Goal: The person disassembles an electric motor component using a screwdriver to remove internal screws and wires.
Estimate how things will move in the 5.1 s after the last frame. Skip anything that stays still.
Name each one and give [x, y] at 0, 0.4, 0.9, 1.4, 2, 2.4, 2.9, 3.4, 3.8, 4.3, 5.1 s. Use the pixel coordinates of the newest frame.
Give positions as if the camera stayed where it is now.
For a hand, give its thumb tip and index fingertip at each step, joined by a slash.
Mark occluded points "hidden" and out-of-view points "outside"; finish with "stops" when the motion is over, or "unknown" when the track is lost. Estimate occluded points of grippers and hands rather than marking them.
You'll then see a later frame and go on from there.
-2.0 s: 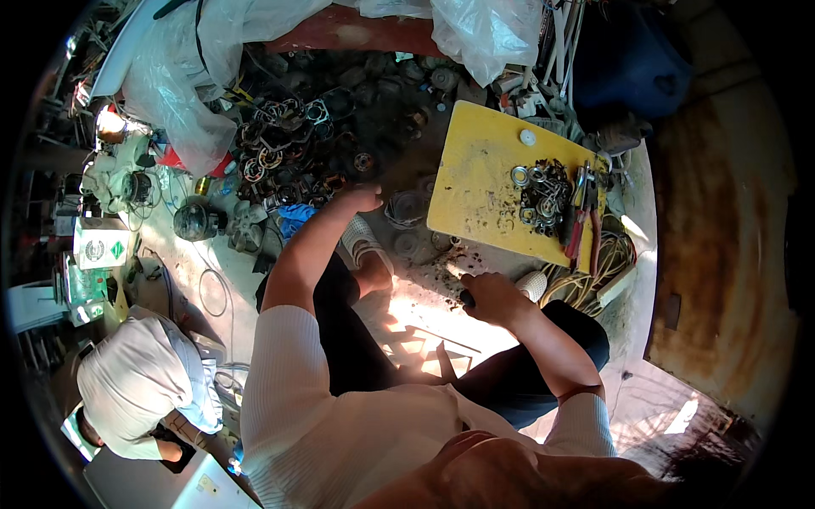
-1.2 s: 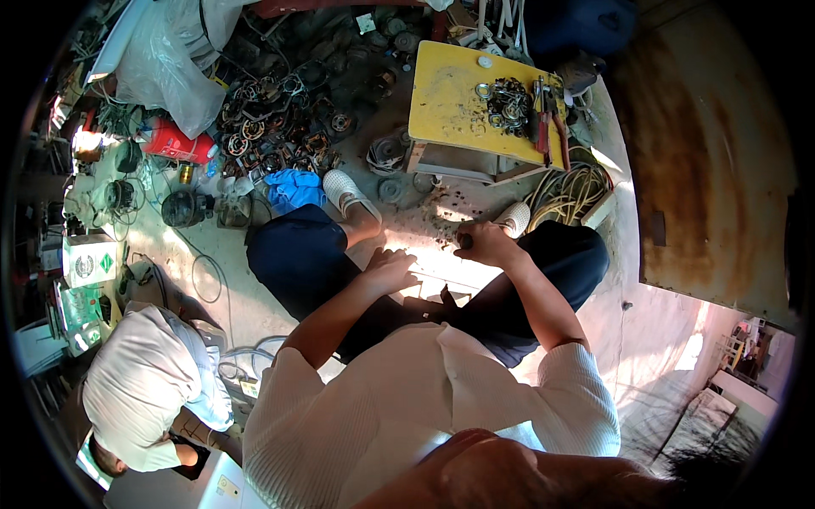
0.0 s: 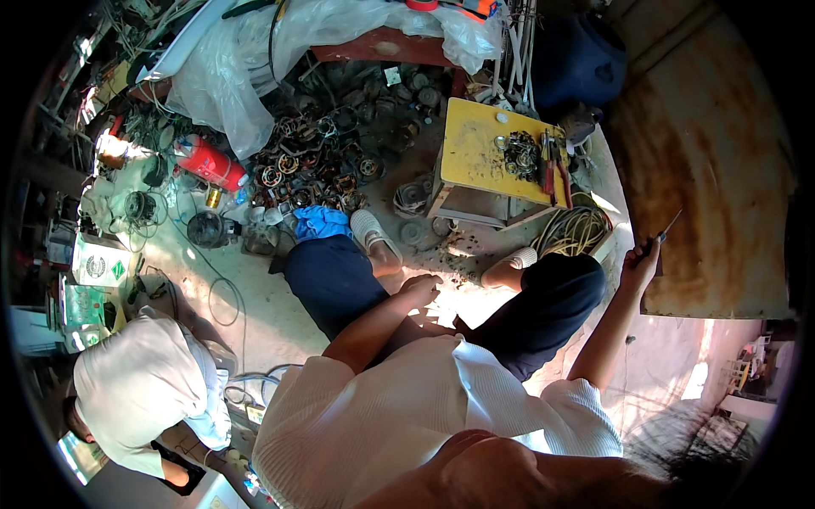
black-handled screwdriver: [661, 235] [628, 243] [617, 245] [591, 229] [587, 209] [601, 209] [640, 206] stops
left hand: [437, 292]/[440, 283] [434, 302]/[432, 297] [420, 266]/[415, 264] [394, 176]/[386, 172] [380, 152]/[374, 145] [384, 145]/[380, 134] [380, 132]/[377, 117] [377, 121]/[377, 105] [380, 123]/[380, 105] [376, 128]/[374, 114] [369, 127]/[369, 113]
right hand: [658, 239]/[650, 233] [627, 234]/[622, 238] [626, 241]/[620, 241] [601, 222]/[598, 221] [594, 213]/[586, 206] [607, 220]/[598, 209] [626, 216]/[621, 212] stops

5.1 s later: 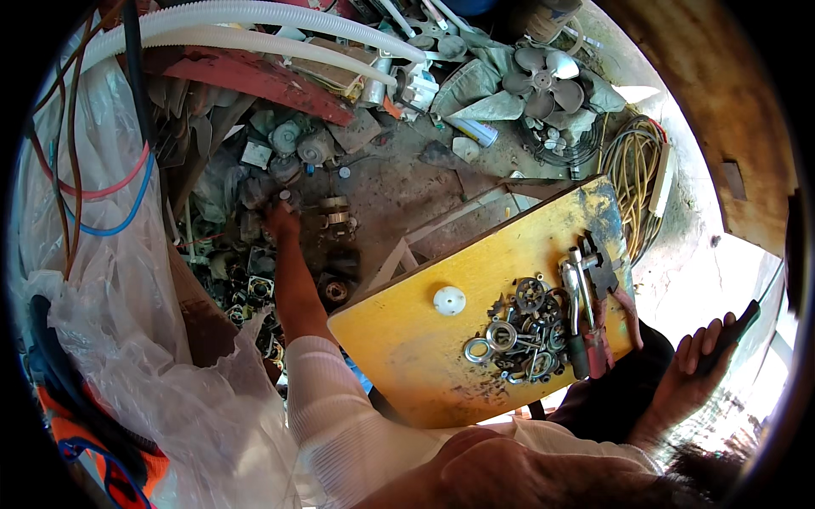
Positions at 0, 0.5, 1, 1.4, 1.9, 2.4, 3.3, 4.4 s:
black-handled screwdriver: [750, 310] [750, 311] [750, 315] [748, 312] [743, 311] [721, 344] [686, 358] [610, 310]
grey electric motor: [283, 204] [281, 204] [283, 204] [281, 207] [309, 240] [294, 352] [420, 414] [422, 420]
left hand: [298, 214]/[283, 199] [301, 204]/[265, 201] [304, 199]/[269, 210] [303, 199]/[269, 209] [301, 241]/[298, 243] [289, 362]/[284, 338] [435, 395]/[353, 358] [361, 379]/[344, 352]
right hand: [731, 342]/[728, 313] [730, 347]/[727, 314] [728, 349]/[726, 316] [728, 348]/[726, 316] [724, 350]/[718, 317] [703, 369]/[696, 343] [673, 365]/[656, 364] [609, 336]/[630, 306]

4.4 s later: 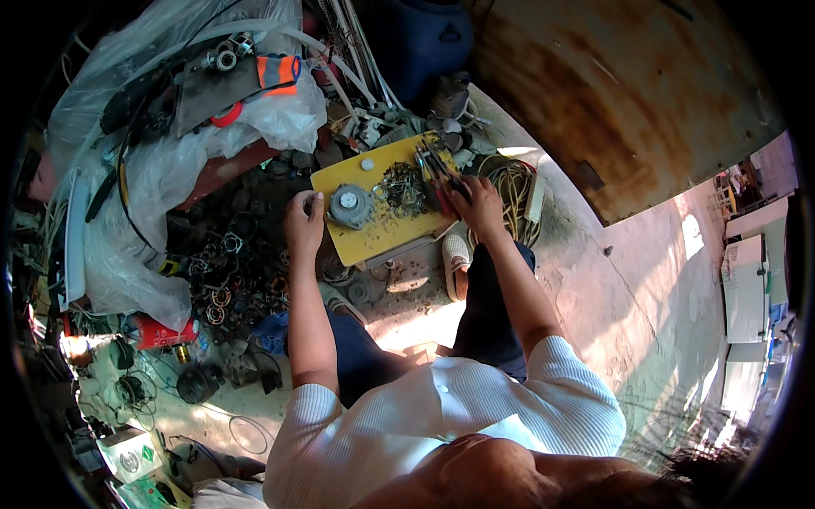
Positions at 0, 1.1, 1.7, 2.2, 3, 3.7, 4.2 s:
black-handled screwdriver: [450, 177] [438, 161] hidden hidden hidden hidden hidden
left hand: [320, 195]/[313, 193] [319, 172]/[307, 164] [310, 184]/[297, 168] [317, 189]/[306, 178] [376, 234]/[326, 189] [370, 229]/[322, 186] [367, 230]/[323, 182]
right hand: [456, 194]/[463, 179] [443, 167]/[445, 162] [426, 170]/[430, 165] [422, 168]/[430, 155] [420, 154]/[414, 150] [422, 152]/[417, 150] [419, 172]/[417, 150]

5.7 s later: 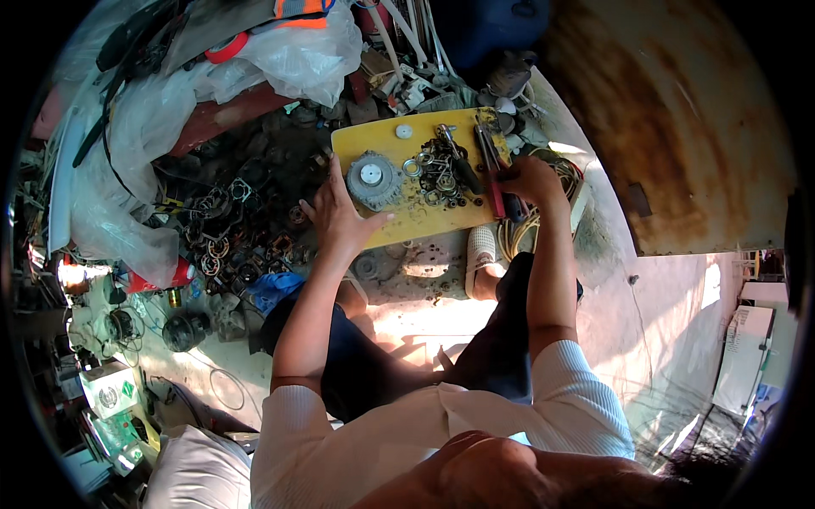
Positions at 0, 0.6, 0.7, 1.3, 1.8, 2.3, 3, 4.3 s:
black-handled screwdriver: [507, 185] [509, 135] [507, 136] [467, 155] [431, 246] [409, 253] [403, 253] [420, 248]
grey electric motor: [373, 179] [372, 180] [373, 178] [367, 188] [382, 187] [370, 204] [369, 205] [366, 197]
small white plastic pulley: [371, 174] [372, 172] [374, 171] hidden hidden hidden hidden [372, 129]
left hand: [388, 218]/[331, 157] [382, 212]/[344, 170] [381, 212]/[345, 169] [379, 213]/[348, 162] [396, 216]/[362, 149] [367, 241]/[351, 162] [370, 236]/[352, 163] [384, 207]/[348, 167]
right hand: [501, 188]/[506, 177] [514, 152]/[521, 153] [513, 151]/[520, 152] [476, 177]/[473, 155] [441, 261]/[432, 242] [418, 270]/[409, 248] [408, 270]/[402, 241] [423, 274]/[422, 241]

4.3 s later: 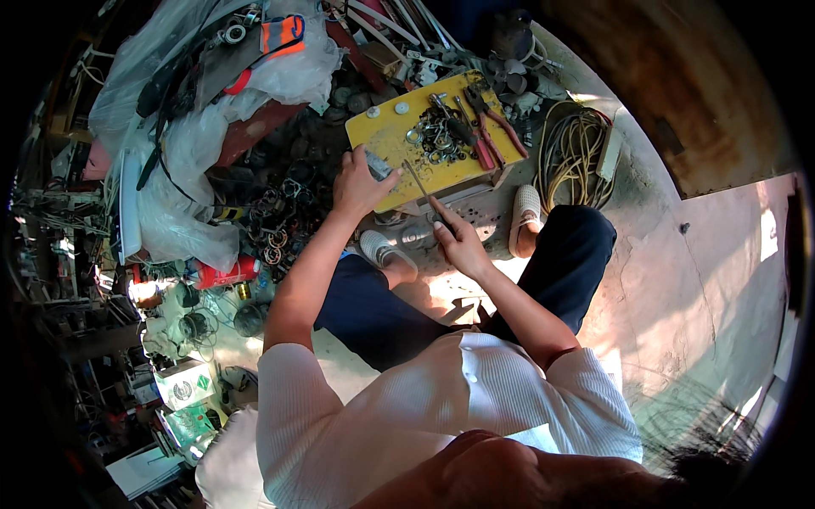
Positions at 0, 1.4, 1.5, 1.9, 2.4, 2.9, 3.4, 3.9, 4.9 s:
black-handled screwdriver: [432, 202] [542, 69] [541, 71] [524, 75] [479, 109] [469, 106] [466, 114] [462, 124] [462, 124]
ratchet wrench with black grip: [453, 120] [453, 120] [453, 120] [453, 120] [453, 120] [453, 120] [453, 120] [453, 120] [461, 76]
small white plastic pulley: [401, 108] [436, 135] hidden hidden hidden hidden hidden hidden hidden
small white plastic pulley: [373, 112] [426, 138] hidden hidden hidden hidden hidden hidden hidden
left hand: [397, 173]/[362, 147] [438, 146]/[443, 136] [462, 211]/[469, 207] [443, 234]/[438, 235] [469, 260]/[466, 254] [442, 220]/[440, 198] [333, 132]/[322, 120] [341, 153]/[323, 138] [354, 168]/[334, 153]
right hand: [438, 225]/[434, 197] [531, 79]/[532, 67] [532, 80]/[533, 69] [520, 87]/[517, 76] [481, 128]/[485, 107] [481, 118]/[478, 102] [472, 107]/[465, 98] [454, 75]/[456, 72] [462, 78]/[463, 84]

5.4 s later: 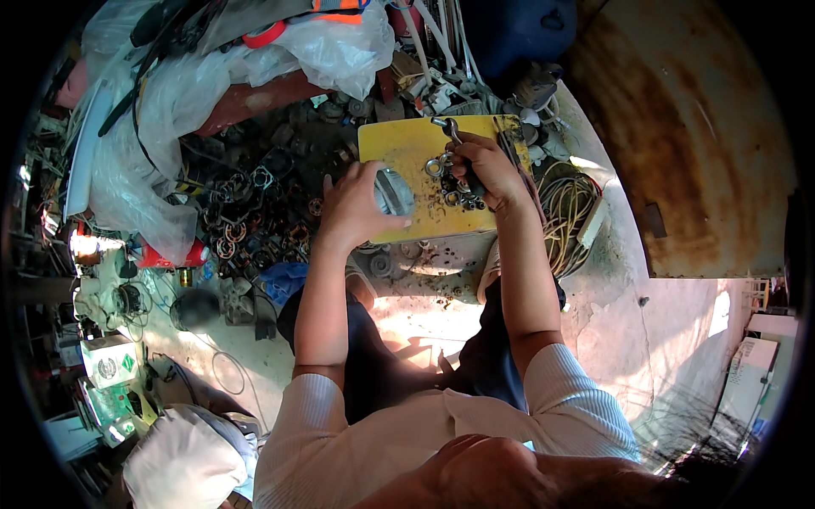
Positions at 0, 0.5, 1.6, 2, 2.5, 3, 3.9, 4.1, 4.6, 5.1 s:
grey electric motor: [390, 192] [388, 174] [388, 175] [393, 180] [397, 181] [400, 179] [408, 179] [410, 180] stops
ratchet wrench with black grip: [463, 155] [443, 161] [429, 159] [438, 130] [433, 121] [436, 148] [447, 134] [447, 126] [454, 158] [456, 169]
left hand: [401, 223]/[379, 165] [399, 201]/[389, 146] [400, 201]/[379, 149] [399, 206]/[385, 152] [410, 210]/[386, 149] [417, 205]/[384, 151] [421, 207]/[397, 149] [422, 207]/[402, 150] stops
right hand: [456, 142]/[447, 142] [443, 165]/[431, 150] [437, 181]/[428, 152] [431, 133]/[444, 128] [424, 122]/[443, 110] [425, 157]/[438, 146] [434, 155]/[437, 157] [439, 151]/[437, 152] [438, 161]/[443, 165] [442, 168]/[456, 177]

